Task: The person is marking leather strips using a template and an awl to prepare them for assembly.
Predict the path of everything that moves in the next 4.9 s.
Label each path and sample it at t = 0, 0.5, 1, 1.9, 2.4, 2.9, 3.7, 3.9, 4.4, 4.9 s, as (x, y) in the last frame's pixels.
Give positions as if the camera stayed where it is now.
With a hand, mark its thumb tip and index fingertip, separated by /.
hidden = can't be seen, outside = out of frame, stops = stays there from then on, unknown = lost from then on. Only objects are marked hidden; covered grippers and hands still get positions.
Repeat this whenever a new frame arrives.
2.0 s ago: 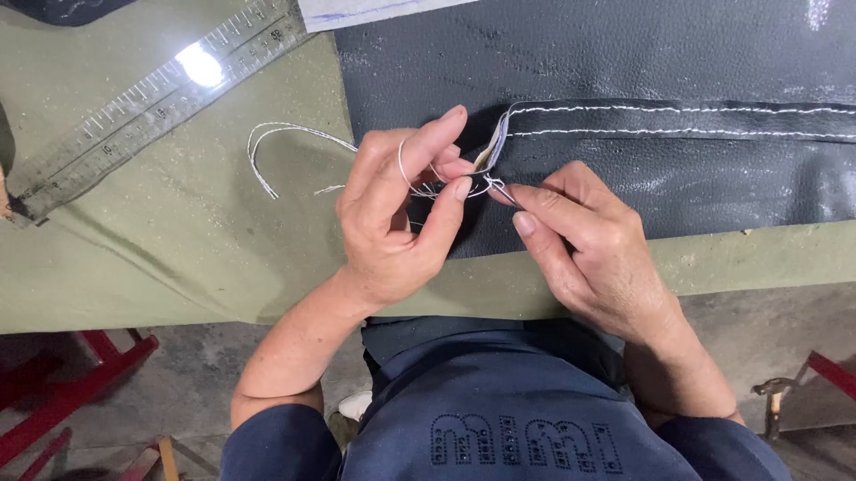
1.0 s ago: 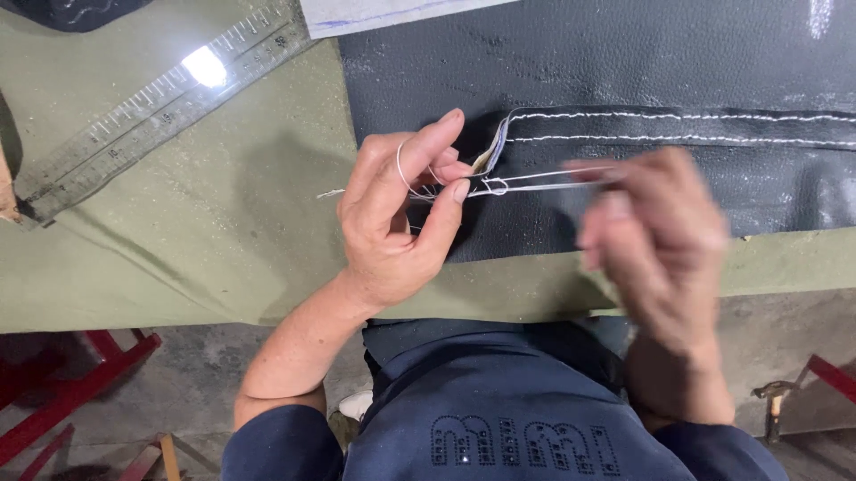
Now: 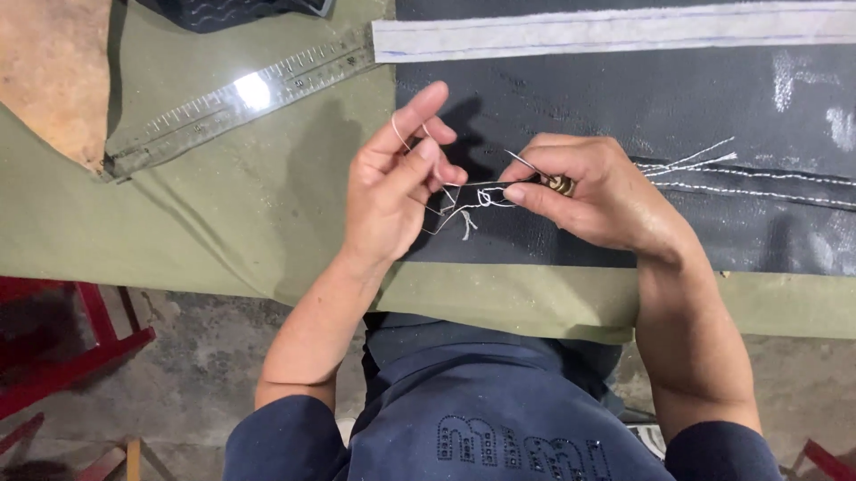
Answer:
white thread: (452, 200) (431, 204) (438, 190) (438, 164) (387, 155) (333, 151) stops
left hand: (435, 146)/(437, 94) (410, 135)/(412, 84) (416, 208)/(388, 192) (488, 192)/(468, 88) (305, 148)/(344, 99) (478, 185)/(468, 130) (477, 173)/(462, 130) (472, 173)/(454, 134) (471, 169)/(458, 140) (474, 174)/(462, 166)
right hand: (506, 192)/(504, 191) (507, 198)/(511, 203) (513, 168)/(515, 164) (511, 165)/(508, 163) (524, 166)/(523, 173) (515, 177)/(518, 179) (509, 187)/(512, 183) (509, 181)/(510, 179) (506, 181)/(509, 176) (512, 173)/(513, 174)

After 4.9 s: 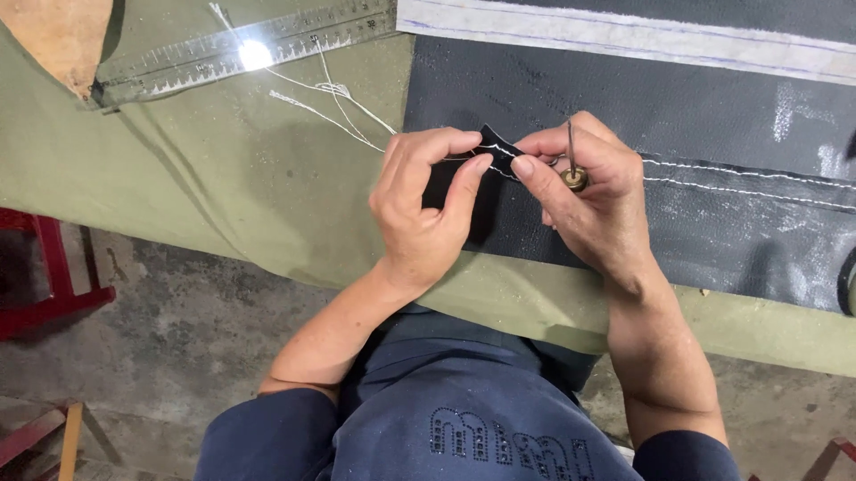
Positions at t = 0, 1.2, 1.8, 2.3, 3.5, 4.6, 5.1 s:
black leather strap with white stitching: (675, 172) (673, 172) (677, 185) (656, 182) (612, 163) (636, 163) (628, 166)
awl with brass-collared handle: (574, 175) (564, 180) (566, 170) (530, 167) (633, 223) (805, 247) (788, 245)
white thread: (345, 102) (345, 102) (345, 110) (335, 113) (392, 142) (399, 145) (404, 150)
left hand: (482, 152)/(471, 141) (488, 162)/(476, 158) (437, 128)/(431, 113) (424, 111)/(420, 106) (359, 122)/(337, 133) (366, 118)/(353, 131) (364, 119)/(345, 130)
right hand: (518, 158)/(518, 160) (508, 173)/(507, 166) (527, 161)/(517, 150) (529, 163)/(509, 128) (635, 232)/(660, 176) (806, 252)/(831, 200) (793, 253)/(821, 203)

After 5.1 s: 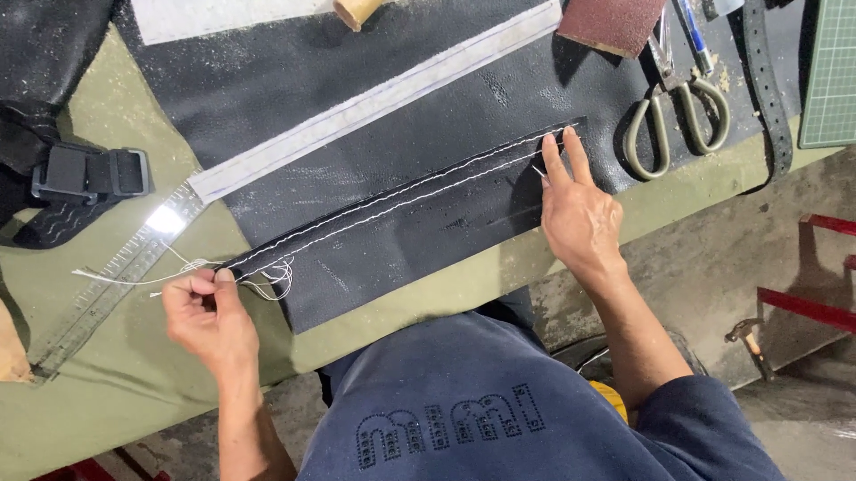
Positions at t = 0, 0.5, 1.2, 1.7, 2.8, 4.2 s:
black leather strap with white stitching: (408, 195) (411, 195) (365, 219) (305, 236) (367, 221) (346, 226)
awl with brass-collared handle: (544, 178) (542, 171) (391, 211) (255, 247) (301, 244) (259, 254)
white thread: (261, 275) (261, 274) (236, 295) (89, 321) (107, 317) (103, 318)
left hand: (221, 273)/(209, 293) (224, 267)/(216, 282) (207, 279)/(194, 295) (188, 262)/(164, 274) (228, 264)/(196, 244) (213, 258)/(165, 238)
right hand: (548, 182)/(545, 139) (549, 181)/(553, 137) (460, 180)/(461, 150) (228, 257)/(218, 254) (260, 256)/(254, 247) (250, 258)/(220, 243)

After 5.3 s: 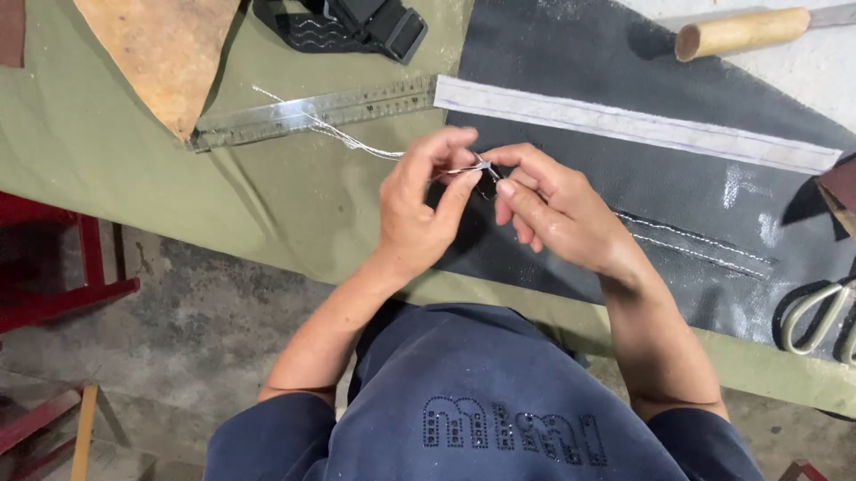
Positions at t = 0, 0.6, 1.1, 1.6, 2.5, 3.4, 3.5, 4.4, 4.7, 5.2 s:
black leather strap with white stitching: (622, 224) (589, 219) (563, 212) (567, 217) (577, 221) (575, 216) (574, 217) (568, 224) (576, 228) (585, 230)
awl with brass-collared handle: (506, 184) (491, 219) (479, 248) (479, 244) (479, 257) (493, 261) (495, 260) (505, 280) (521, 291) (521, 277)
white thread: (364, 147) (364, 162) (434, 251) (424, 242) (447, 210) (453, 204) (457, 206) (449, 210) (456, 210) (465, 213)
left hand: (474, 168)/(470, 132) (444, 187)/(463, 159) (438, 231)/(437, 241) (419, 244)/(435, 261) (455, 250)/(456, 175) (458, 245)/(465, 169) (456, 240)/(466, 172) (469, 243)/(454, 173) (479, 247)/(462, 174) (488, 245)/(474, 176)
right hand: (508, 185)/(483, 162) (488, 218)/(466, 195) (480, 251)/(462, 234) (481, 245)/(467, 226) (481, 264)/(469, 246) (500, 271)/(468, 247) (502, 270)/(471, 241) (502, 284)/(505, 231) (515, 292)/(524, 234) (518, 283)/(508, 244)

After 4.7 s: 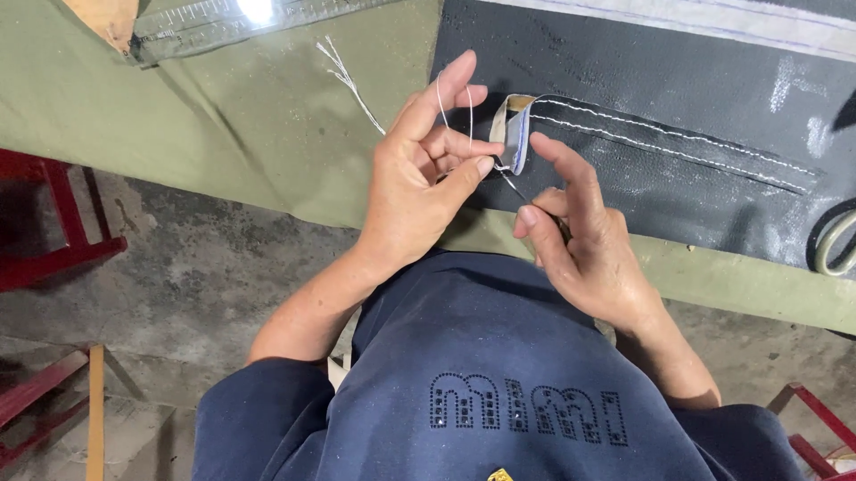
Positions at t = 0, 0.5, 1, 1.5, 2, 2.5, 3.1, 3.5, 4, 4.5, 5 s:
black leather strap with white stitching: (609, 126) (620, 127) (617, 122) (598, 121) (590, 117) stops
awl with brass-collared handle: (538, 211) (537, 194) (533, 191) (517, 190) (513, 190) (515, 191) (525, 196) (524, 195) (524, 197) stops
white thread: (457, 115) (469, 117) (465, 115) (442, 123) (436, 123) (442, 124) (449, 127) (451, 126) (449, 124) (453, 124) (461, 136)
left hand: (487, 162)/(465, 63) (498, 157)/(479, 67) (494, 154)/(476, 68) (473, 169)/(449, 87) (472, 163)/(443, 81) (471, 159)/(454, 85) (487, 177)/(459, 83) (485, 170)/(462, 83) (481, 165)/(460, 85) (485, 166)/(464, 87) (478, 163)/(473, 109)
right hand: (530, 213)/(542, 141) (535, 201)/(522, 155) (526, 194)/(513, 149) (505, 196)/(490, 160) (503, 194)/(510, 158) (508, 195)/(513, 160) (518, 203)/(525, 168) (518, 205)/(519, 184) (521, 206)/(521, 188) (533, 207)/(528, 188) (523, 212)/(520, 191)

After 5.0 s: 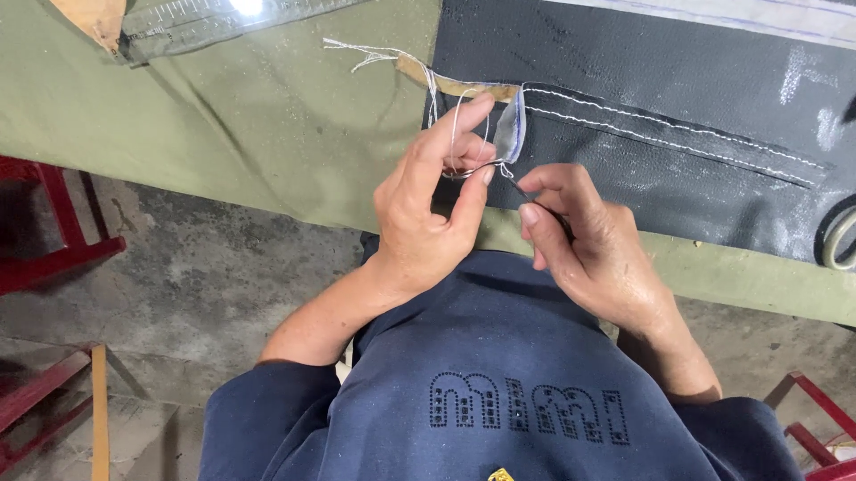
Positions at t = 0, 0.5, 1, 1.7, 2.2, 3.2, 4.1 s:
awl with brass-collared handle: (535, 203) (533, 199) (532, 199) (532, 199) (531, 199) (616, 195) (538, 183)
white thread: (465, 138) (462, 129) (465, 135) (463, 135) (465, 138) (484, 160) (421, 120)
left hand: (482, 165)/(478, 110) (491, 170)/(471, 92) (502, 171)/(482, 92) (495, 163)/(480, 117) (498, 165)/(486, 130) (491, 169)/(481, 114) (395, 100)/(421, 65)
right hand: (529, 214)/(526, 193) (525, 206)/(525, 188) (522, 206)/(523, 192) (524, 206)/(522, 189) (523, 205)/(526, 193) (589, 177)/(579, 142) (492, 189)/(499, 198)

